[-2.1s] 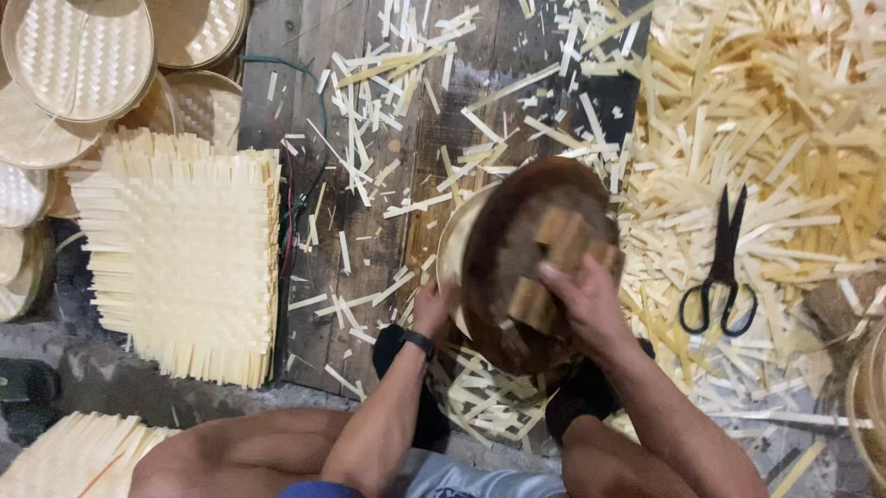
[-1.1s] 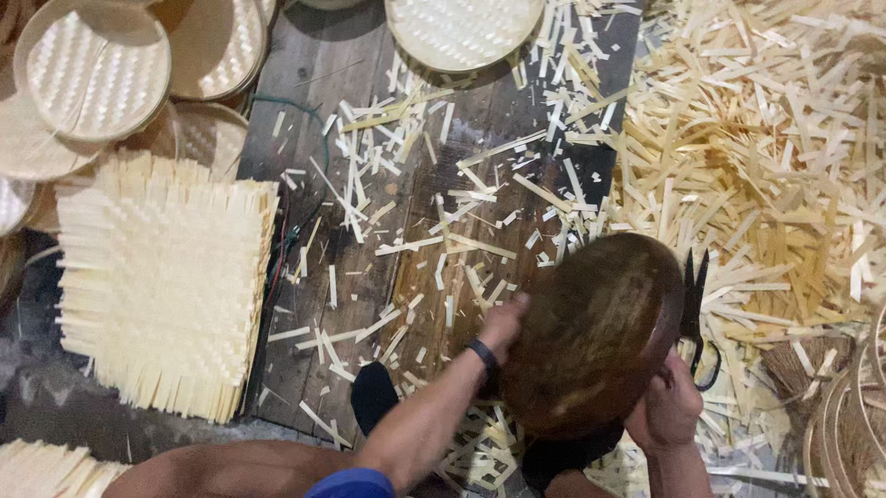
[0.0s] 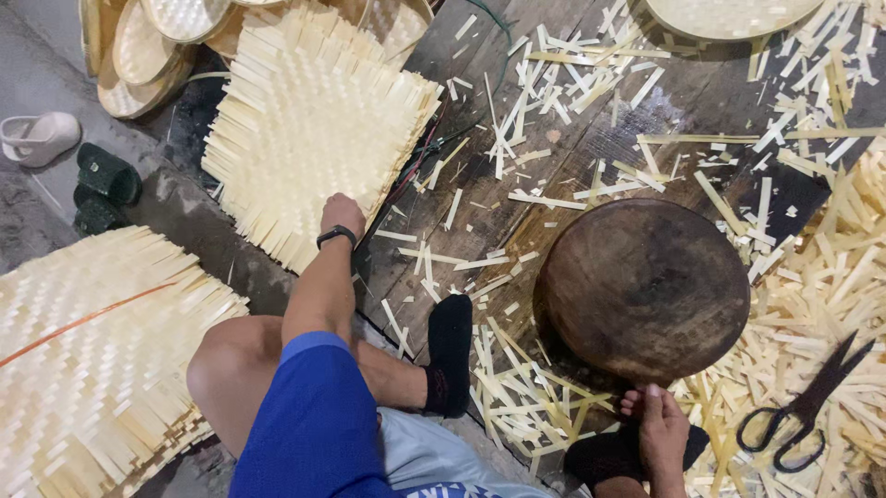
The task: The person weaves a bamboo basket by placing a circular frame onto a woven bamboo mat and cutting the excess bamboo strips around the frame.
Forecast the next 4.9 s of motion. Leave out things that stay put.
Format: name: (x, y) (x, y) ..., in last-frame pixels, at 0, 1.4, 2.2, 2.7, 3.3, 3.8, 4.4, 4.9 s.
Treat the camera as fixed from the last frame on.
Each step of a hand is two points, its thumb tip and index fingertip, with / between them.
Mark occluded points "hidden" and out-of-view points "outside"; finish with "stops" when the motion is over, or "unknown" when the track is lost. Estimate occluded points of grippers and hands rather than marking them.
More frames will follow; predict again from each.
woven bamboo mat: (318, 136) (349, 153) (670, 271) (706, 293) (688, 295) stops
left hand: (352, 207)/(346, 204) (411, 237)/(400, 226) (583, 349)/(596, 334) (578, 297)/(561, 252) (578, 368)/(606, 325) (570, 376)/(625, 341) (584, 381)/(632, 345) (584, 383)/(627, 342)
right hand: (654, 387)/(637, 392) (660, 385)/(645, 385) (757, 402)/(743, 380) (688, 374)/(739, 368) (686, 378)/(741, 368) (691, 375)/(744, 367) outside outside

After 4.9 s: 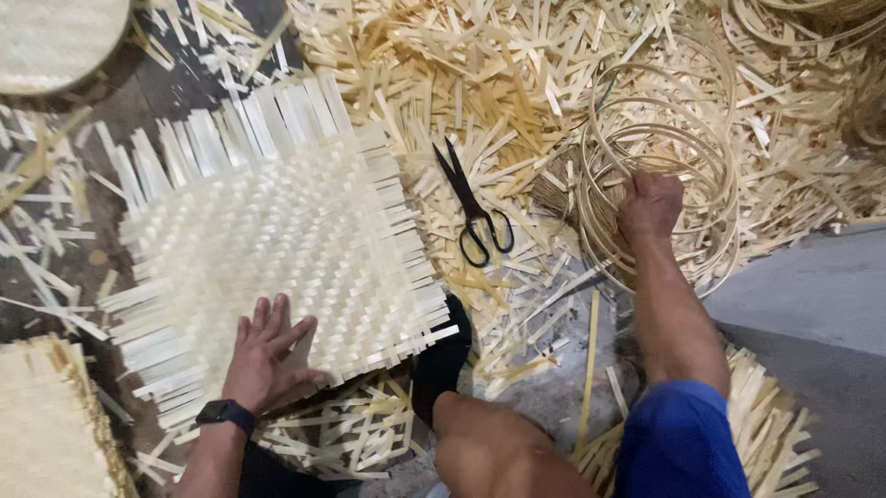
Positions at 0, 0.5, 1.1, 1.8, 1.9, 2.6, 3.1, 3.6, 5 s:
woven bamboo mat: (277, 256) (256, 303) (256, 303) (256, 303) (256, 303) (256, 303) (256, 303) (256, 303) (303, 265)
thin bamboo hoop: (660, 152) (322, 193) (298, 315) (280, 271) (289, 271) (304, 267) (309, 270) (316, 280) (322, 268)
left hand: (321, 380)/(313, 317) (110, 276)/(161, 261) (120, 337)/(153, 360) (166, 335)/(163, 314) (196, 321)/(177, 311) (226, 315)/(220, 312) (231, 318)/(221, 313) (240, 326)/(227, 328) (281, 165)/(280, 175)
right hand: (628, 182)/(632, 186) (403, 339)/(405, 292) (426, 171)/(420, 220) (396, 240)/(398, 216) (392, 241)/(392, 221) (395, 240)/(398, 231) (397, 242)/(402, 235) (400, 249)/(403, 239) (361, 169)/(371, 207)

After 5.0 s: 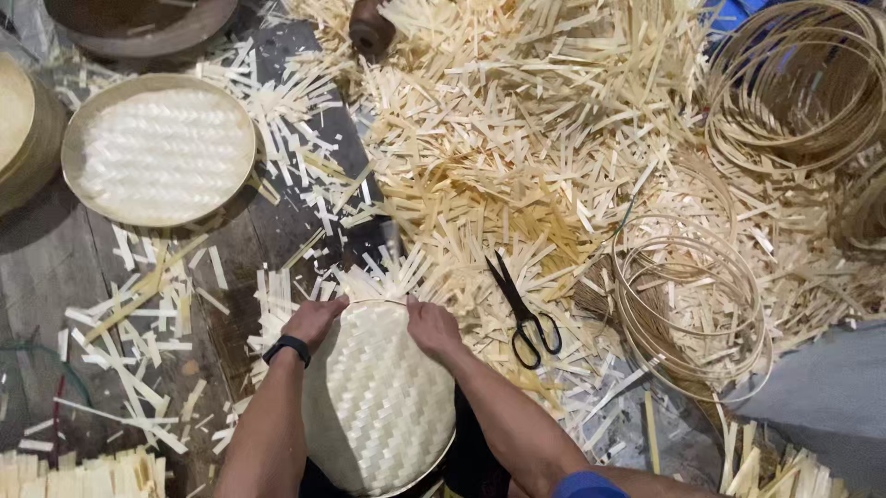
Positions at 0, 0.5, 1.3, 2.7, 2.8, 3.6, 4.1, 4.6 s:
round dark wooden mold: hidden hidden hidden hidden (391, 382) (396, 408) (395, 402) (383, 408)
woven bamboo mat: (377, 391) (380, 391) (377, 416) (361, 333) (394, 421) (398, 412) (397, 406) (383, 415)
thin bamboo hoop: (377, 397) (376, 392) (375, 407) (379, 362) (396, 405) (396, 408) (394, 399) (383, 406)
left hand: (344, 301)/(338, 309) (292, 336)/(284, 356) (299, 348)/(293, 343) (210, 428)/(226, 435) (227, 423)/(206, 428) (414, 347)/(396, 323) (420, 336)/(400, 309) (370, 422)/(328, 393)
right hand: (415, 300)/(421, 334) (415, 297)/(422, 312) outside/(350, 493) (515, 326)/(482, 320) (511, 319)/(488, 311) (443, 382)/(456, 363) (447, 377)/(473, 358) (512, 452)/(516, 455)

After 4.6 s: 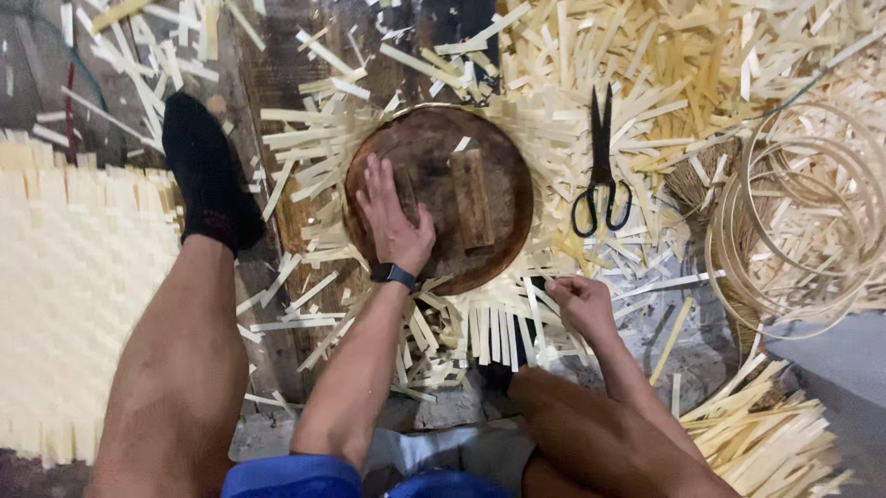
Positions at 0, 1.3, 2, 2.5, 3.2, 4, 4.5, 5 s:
round dark wooden mold: (439, 199) (445, 195) (433, 205) (434, 211) (442, 201) (439, 200) (475, 214) (475, 214)
woven bamboo mat: (439, 208) (441, 198) (428, 206) (428, 212) (436, 201) (434, 199) (468, 211) (468, 211)
thin bamboo hoop: (439, 196) (445, 193) (433, 205) (434, 211) (441, 200) (437, 200) (471, 213) (471, 213)
bunch of long bamboo strips: hidden (718, 91) (680, 127) (657, 150) (453, 164) (433, 160) (555, 171) (791, 494)
left hand: (419, 207)/(383, 160) (454, 241)/(479, 184) (433, 258)/(463, 230) (406, 226)/(392, 206) (221, 238)/(213, 227) (279, 253)/(259, 255) (473, 243)/(478, 235) (556, 282)/(546, 247)
right hand: (548, 287)/(549, 291) (660, 164)/(636, 171) (555, 131)/(536, 136) (546, 192)/(547, 194) (442, 240)/(466, 224) (437, 246)/(462, 231) (523, 261)/(518, 241) outside

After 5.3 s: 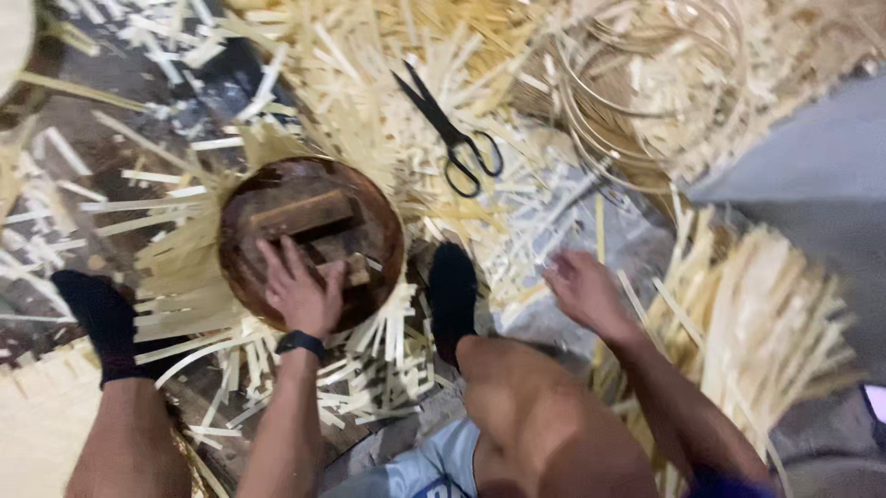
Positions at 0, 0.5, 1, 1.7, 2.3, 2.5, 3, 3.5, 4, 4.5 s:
round dark wooden mold: (312, 245) (292, 231) (284, 244) (280, 244) (285, 246) (283, 249) (297, 251) (296, 253) (296, 260) (300, 271)
woven bamboo mat: (306, 245) (287, 232) (283, 245) (278, 245) (280, 248) (278, 251) (290, 249) (289, 250) (292, 256) (298, 265)
thin bamboo hoop: (313, 245) (295, 230) (288, 242) (284, 242) (290, 246) (287, 248) (300, 252) (299, 254) (299, 261) (302, 272)
black scissors: (451, 136) (447, 138) (470, 190) (390, 180) (367, 158) (410, 155) (410, 172) (412, 177) (410, 185) (412, 171)
left hand: (344, 266)/(292, 239) (355, 268)/(326, 238) (355, 268)/(336, 236) (348, 265)/(329, 235) (346, 274)/(321, 247) (331, 280)/(294, 261) (320, 273)/(233, 277) (311, 279)/(232, 265) (309, 286)/(236, 249) (305, 295)/(245, 239)
right hand: (553, 276)/(560, 259) (472, 195)/(482, 174) (470, 225)/(484, 217) (409, 207)/(429, 190) (393, 180)/(422, 169) (423, 181)/(452, 171) (422, 190)/(448, 179) (428, 198)/(455, 191) (421, 195)/(447, 188) (432, 189)/(449, 177)

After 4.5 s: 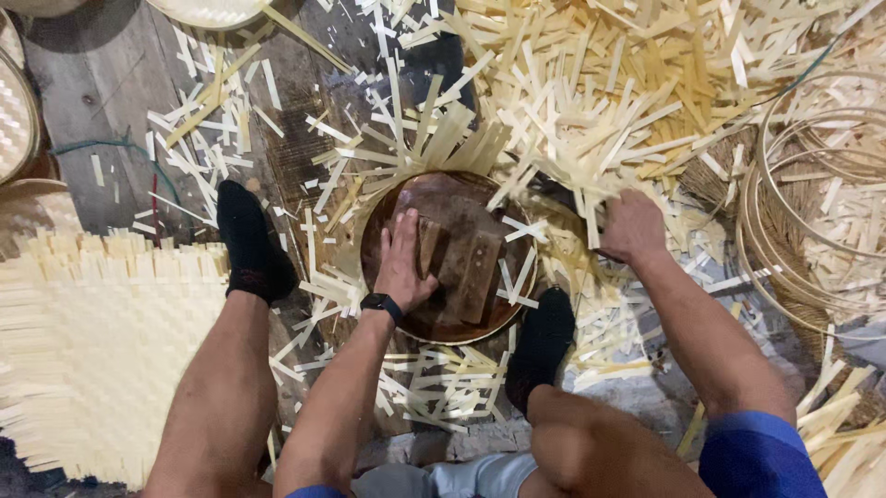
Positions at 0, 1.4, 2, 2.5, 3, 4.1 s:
round dark wooden mold: (448, 257) (435, 246) (433, 259) (436, 266) (438, 267) (433, 276)
woven bamboo mat: (448, 252) (435, 241) (433, 255) (436, 265) (438, 267) (433, 276)
thin bamboo hoop: (448, 259) (435, 248) (433, 259) (436, 266) (438, 267) (433, 276)
black scissors: (574, 201) (563, 201) (552, 205) (545, 213) (539, 216) (589, 178)
left hand: (434, 279)/(411, 211) (445, 296)/(463, 260) (472, 237)/(381, 227) (485, 263)/(405, 217) (482, 292)/(429, 215) (461, 320)/(470, 246)
right hand: (590, 225)/(610, 219) (573, 220)/(593, 211) (564, 217)/(595, 220) (564, 218)/(584, 210) (557, 235)/(578, 222) (598, 219)/(624, 217)

